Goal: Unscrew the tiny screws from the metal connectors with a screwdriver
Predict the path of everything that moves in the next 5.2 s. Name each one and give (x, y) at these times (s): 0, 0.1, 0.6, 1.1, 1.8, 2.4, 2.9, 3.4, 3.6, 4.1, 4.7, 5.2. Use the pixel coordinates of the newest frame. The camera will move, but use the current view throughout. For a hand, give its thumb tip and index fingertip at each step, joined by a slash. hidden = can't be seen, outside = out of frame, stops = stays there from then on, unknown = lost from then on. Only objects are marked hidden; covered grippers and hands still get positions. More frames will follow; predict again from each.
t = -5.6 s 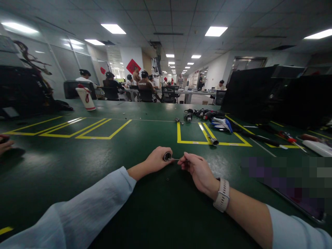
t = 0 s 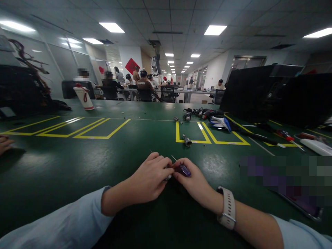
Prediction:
purple-handled screwdriver: (183, 167) (184, 166) (185, 165) (185, 166) (193, 165) (191, 166) (191, 166) (184, 169) (182, 172) (179, 176) (178, 176) (180, 171)
cylindrical metal connector: (168, 176) (167, 176) (162, 156) (163, 154) (159, 155) (158, 156) (161, 154) (164, 158) (162, 161) stops
left hand: (165, 180)/(173, 178) (164, 179)/(173, 177) (163, 180)/(171, 182) (164, 178)/(169, 181) (160, 161)/(164, 151) (159, 162)/(162, 153) (163, 160)/(163, 150) (167, 162)/(166, 153) (166, 162)/(165, 154) stops
right hand: (175, 174)/(174, 168) (177, 171)/(175, 166) (179, 167)/(176, 164) (178, 167)/(176, 165) (186, 155)/(187, 168) (183, 160)/(184, 171) (186, 158)/(186, 170) (177, 168)/(173, 173) (175, 172)/(171, 176) (173, 177)/(168, 179) (172, 177)/(166, 177) (174, 172)/(168, 172)

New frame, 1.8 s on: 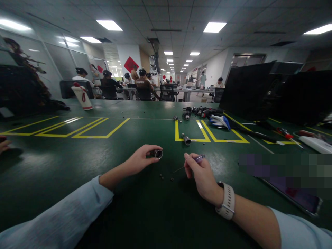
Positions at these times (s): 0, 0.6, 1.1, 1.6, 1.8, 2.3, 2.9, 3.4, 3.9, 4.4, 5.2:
purple-handled screwdriver: (191, 163) (189, 165) (190, 164) (183, 168) (180, 171) (177, 175) (176, 175) (179, 170) (176, 173) stops
cylindrical metal connector: (156, 154) (155, 155) (158, 153) (161, 157) stops
left hand: (158, 160)/(162, 150) (158, 161)/(161, 152) (162, 158)/(161, 149) (166, 161)/(165, 151) (165, 161)/(163, 153) (163, 160)/(162, 154) stops
right hand: (185, 154)/(185, 166) (181, 158)/(182, 170) (184, 157)/(184, 169) (175, 166)/(171, 171) (173, 170)/(169, 175) (171, 175)/(167, 178) (170, 176)/(164, 176) (172, 170)/(166, 171) (170, 176)/(163, 173) stops

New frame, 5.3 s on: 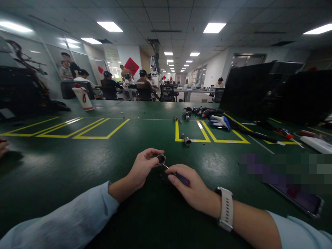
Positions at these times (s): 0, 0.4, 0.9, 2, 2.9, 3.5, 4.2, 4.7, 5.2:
purple-handled screwdriver: (176, 175) (178, 174) (177, 175) (183, 177) (184, 171) (178, 175) (180, 178) (188, 175) (181, 170)
right hand: (171, 178)/(164, 174) (172, 177)/(166, 176) (170, 178)/(164, 175) (177, 168)/(177, 184) (177, 168)/(173, 176) (172, 175)/(167, 177) (172, 174)/(172, 186) (178, 169)/(181, 186) (174, 170)/(169, 173)

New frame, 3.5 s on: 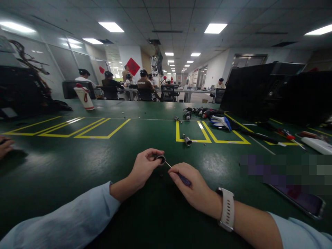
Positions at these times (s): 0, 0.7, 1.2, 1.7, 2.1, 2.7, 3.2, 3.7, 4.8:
purple-handled screwdriver: (178, 175) (181, 178) (189, 175) (182, 170) (181, 172) (180, 174) (180, 174) (179, 175) (192, 154)
cylindrical metal connector: (160, 160) (160, 157) (161, 157) (161, 159) (162, 160) (161, 161) (161, 161) (161, 161) (172, 156)
left hand: (164, 160)/(163, 154) (162, 159)/(162, 151) (162, 159)/(163, 150) (163, 160)/(165, 152) (165, 160)/(166, 154) (165, 159)/(167, 154) (165, 159)/(167, 153) (164, 159)/(166, 154) (176, 162)/(173, 154)
right hand: (173, 175)/(168, 177) (173, 174)/(173, 187) (179, 169)/(182, 186) (175, 170)/(170, 173) (174, 171)/(168, 174) (173, 174)/(168, 177) (174, 175)/(168, 175) (173, 175)/(168, 177) (186, 152)/(183, 149)

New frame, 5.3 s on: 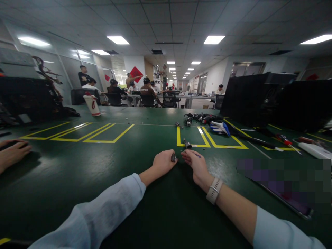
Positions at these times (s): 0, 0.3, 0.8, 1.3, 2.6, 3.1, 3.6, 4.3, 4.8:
purple-handled screwdriver: (192, 154) (187, 155) (187, 160) (189, 159) (189, 159) (190, 161) (188, 161) stops
right hand: (185, 150)/(185, 151) (190, 144)/(190, 151) (179, 156)/(180, 160) (181, 155)/(184, 161) (181, 156)/(183, 160) (180, 155)/(182, 161) (181, 155)/(182, 159) stops

